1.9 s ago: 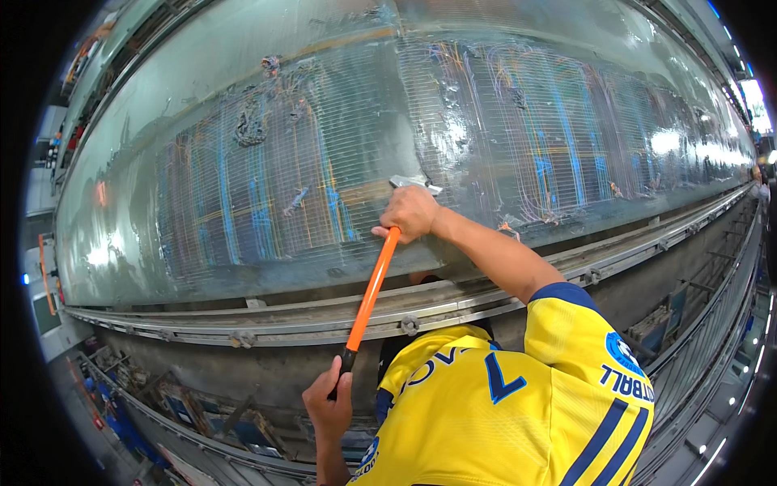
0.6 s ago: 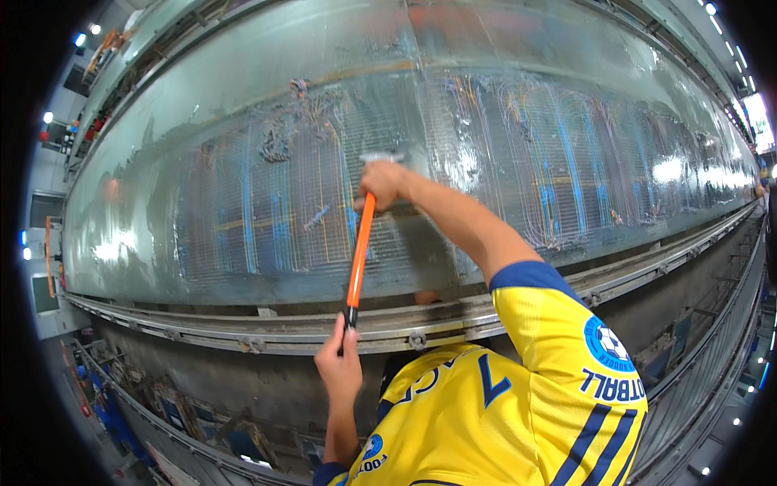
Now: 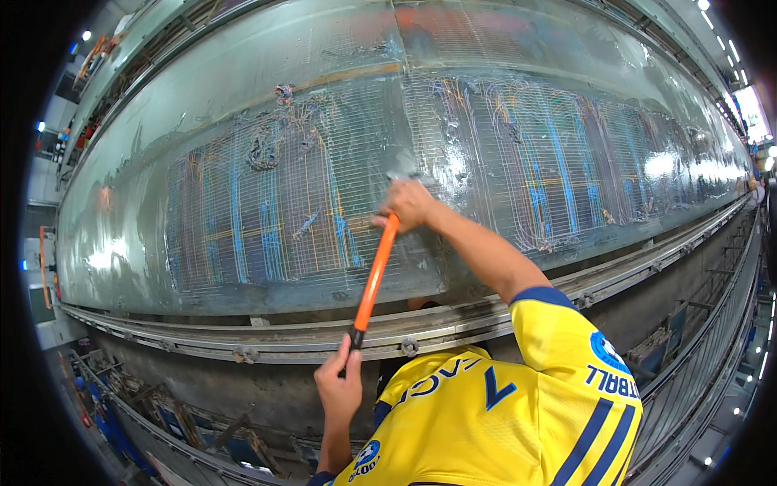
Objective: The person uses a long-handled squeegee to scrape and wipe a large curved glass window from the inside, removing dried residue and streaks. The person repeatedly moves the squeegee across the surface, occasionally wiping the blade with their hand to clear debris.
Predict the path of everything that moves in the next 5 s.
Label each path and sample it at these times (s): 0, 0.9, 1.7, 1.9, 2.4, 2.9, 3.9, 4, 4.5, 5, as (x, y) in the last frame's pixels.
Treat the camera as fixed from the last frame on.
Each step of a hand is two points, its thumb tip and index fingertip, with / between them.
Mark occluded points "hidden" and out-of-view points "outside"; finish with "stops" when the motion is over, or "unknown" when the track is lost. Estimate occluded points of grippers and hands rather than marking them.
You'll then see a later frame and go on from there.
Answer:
orange long-handled scraper: (376, 273) (340, 233) (367, 274) (385, 295) (354, 240) (385, 287) (391, 280) (388, 278) (357, 208) (360, 246)
left hand: (356, 355)/(347, 338) (293, 303)/(284, 283) (328, 356)/(318, 335) (353, 379)/(345, 360) (321, 323)/(311, 300) (349, 362)/(340, 343) (344, 354)/(338, 335) (346, 355)/(339, 334) (321, 278)/(316, 261) (322, 318)/(314, 298)
right hand: (375, 224)/(398, 216) (355, 179)/(379, 186) (367, 229)/(388, 224) (388, 248)/(412, 244) (361, 195)/(379, 194) (391, 242)/(415, 233) (395, 239)/(419, 231) (397, 239)/(421, 232) (373, 169)/(397, 163) (377, 199)/(402, 195)

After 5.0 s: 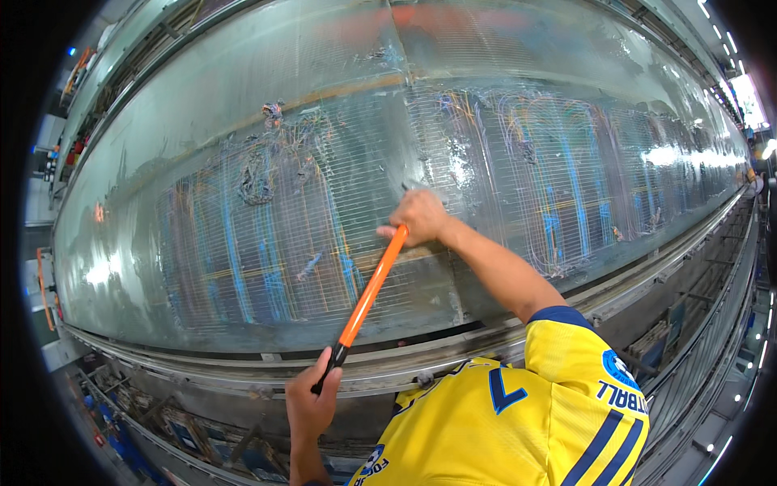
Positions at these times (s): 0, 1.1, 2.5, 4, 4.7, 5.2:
orange long-handled scraper: (370, 292) (324, 202) (355, 214) (363, 214) (362, 219) (336, 233)
left hand: (340, 372)/(328, 351) (285, 268)/(282, 253) (303, 284)/(302, 266) (312, 286)/(312, 268) (310, 288)/(309, 270) (309, 318)/(304, 297)
right hand: (383, 236)/(409, 228) (346, 158)/(369, 153) (374, 171)/(402, 167) (371, 167)/(397, 162) (373, 171)/(397, 165) (346, 185)/(366, 176)

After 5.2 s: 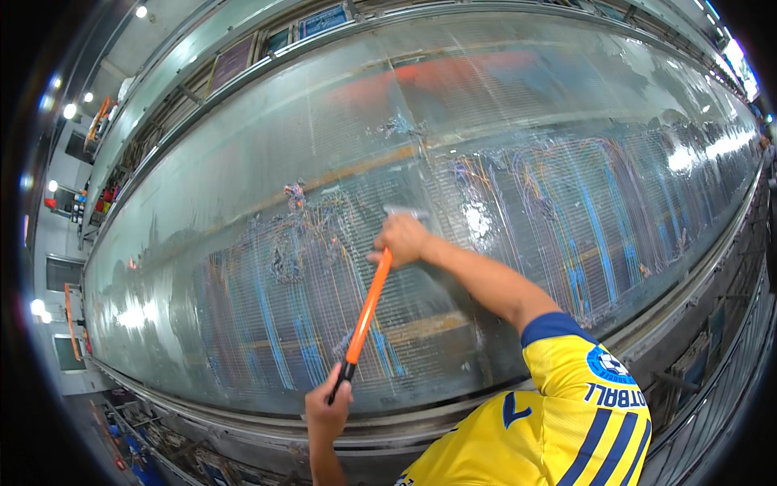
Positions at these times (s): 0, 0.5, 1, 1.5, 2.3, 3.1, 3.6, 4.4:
orange long-handled scraper: (369, 307) (425, 375) (434, 385) (396, 363) (415, 386) (417, 370) (433, 380) (431, 384)
left hand: (346, 386)/(341, 366) (385, 446)/(376, 427) (391, 454)/(384, 436) (367, 430)/(361, 412) (381, 451)/(374, 435) (386, 439)/(379, 422) (396, 450)/(389, 432) (398, 455)/(392, 437)
right hand: (376, 259)/(394, 249) (433, 332)/(458, 321) (440, 339)/(464, 331) (408, 313)/(429, 303) (423, 337)/(448, 323) (423, 320)/(445, 308) (439, 336)/(462, 321) (440, 339)/(462, 324)

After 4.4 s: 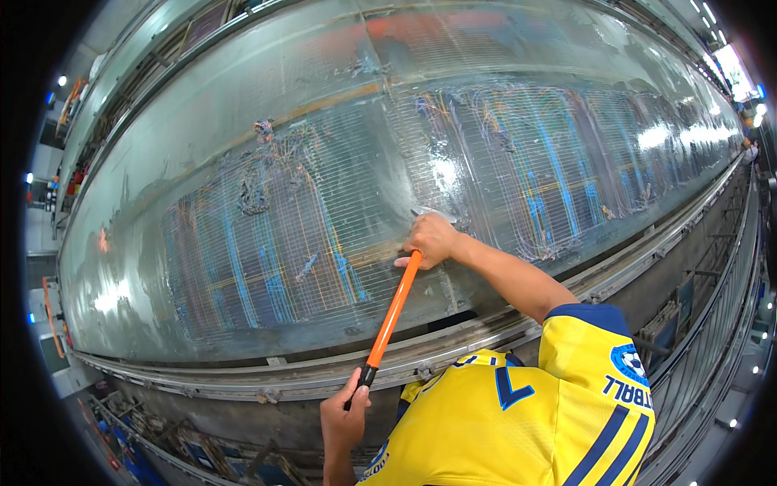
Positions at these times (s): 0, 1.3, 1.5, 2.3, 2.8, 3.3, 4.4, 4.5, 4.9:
orange long-handled scraper: (393, 311) (371, 296) (361, 271) (372, 332) (484, 300) (530, 331) (505, 351) (510, 352) (507, 359)
left hand: (364, 389)/(357, 371) (343, 369)/(338, 350) (335, 352)/(331, 335) (358, 413)/(340, 394) (494, 406)/(492, 385) (515, 313)/(511, 304) (500, 322)/(474, 313) stops
right hand: (400, 266)/(422, 252) (383, 244)/(405, 232) (371, 227)/(392, 216) (370, 266)/(380, 257) (481, 338)/(479, 315) (556, 375)/(558, 353) (543, 421)/(544, 401) (547, 418)/(548, 398) (549, 423)/(550, 402)

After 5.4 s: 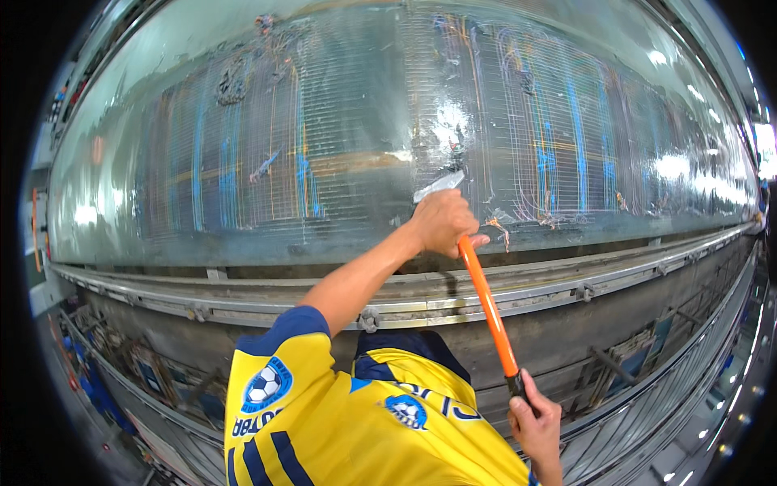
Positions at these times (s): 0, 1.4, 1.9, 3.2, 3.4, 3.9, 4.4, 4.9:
orange long-handled scraper: (487, 300) (479, 311) (496, 279) (480, 291) (488, 272) (482, 281) (498, 250) (490, 277)
left hand: (485, 248)/(455, 239) (479, 247)/(453, 246) (482, 220)/(457, 219) (471, 228)/(449, 228) (478, 212)/(454, 212) (473, 209)/(449, 209) (479, 191)/(458, 192) (476, 212)/(456, 212)
right hand: (518, 405)/(526, 376) (512, 407)/(521, 378) (515, 383)/(524, 353) (511, 398)/(519, 368) (517, 382)/(526, 350) (512, 380)/(518, 349) (521, 357)/(527, 328) (519, 377)/(525, 349)

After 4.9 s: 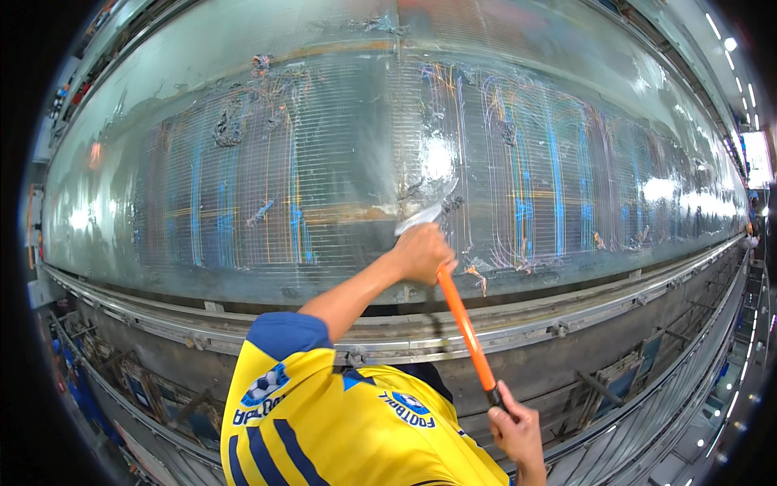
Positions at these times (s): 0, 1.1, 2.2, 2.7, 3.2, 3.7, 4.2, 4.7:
orange long-handled scraper: (464, 322) (463, 301) (455, 269) (476, 336) (513, 252) (501, 267) (487, 284) (459, 303)
left hand: (452, 261)/(434, 261) (453, 248)/(433, 245) (445, 222)/(422, 218) (464, 308)/(462, 299) (327, 153)/(325, 140) (401, 215)/(404, 197) (393, 218)/(396, 201) (406, 279)/(421, 260)
right hand: (491, 410)/(498, 384) (485, 391)/(492, 366) (485, 364)/(489, 337) (508, 412)/(511, 388) (531, 348)/(539, 325) (520, 358)/(526, 338) (515, 379)/(520, 356) (496, 394)/(500, 370)

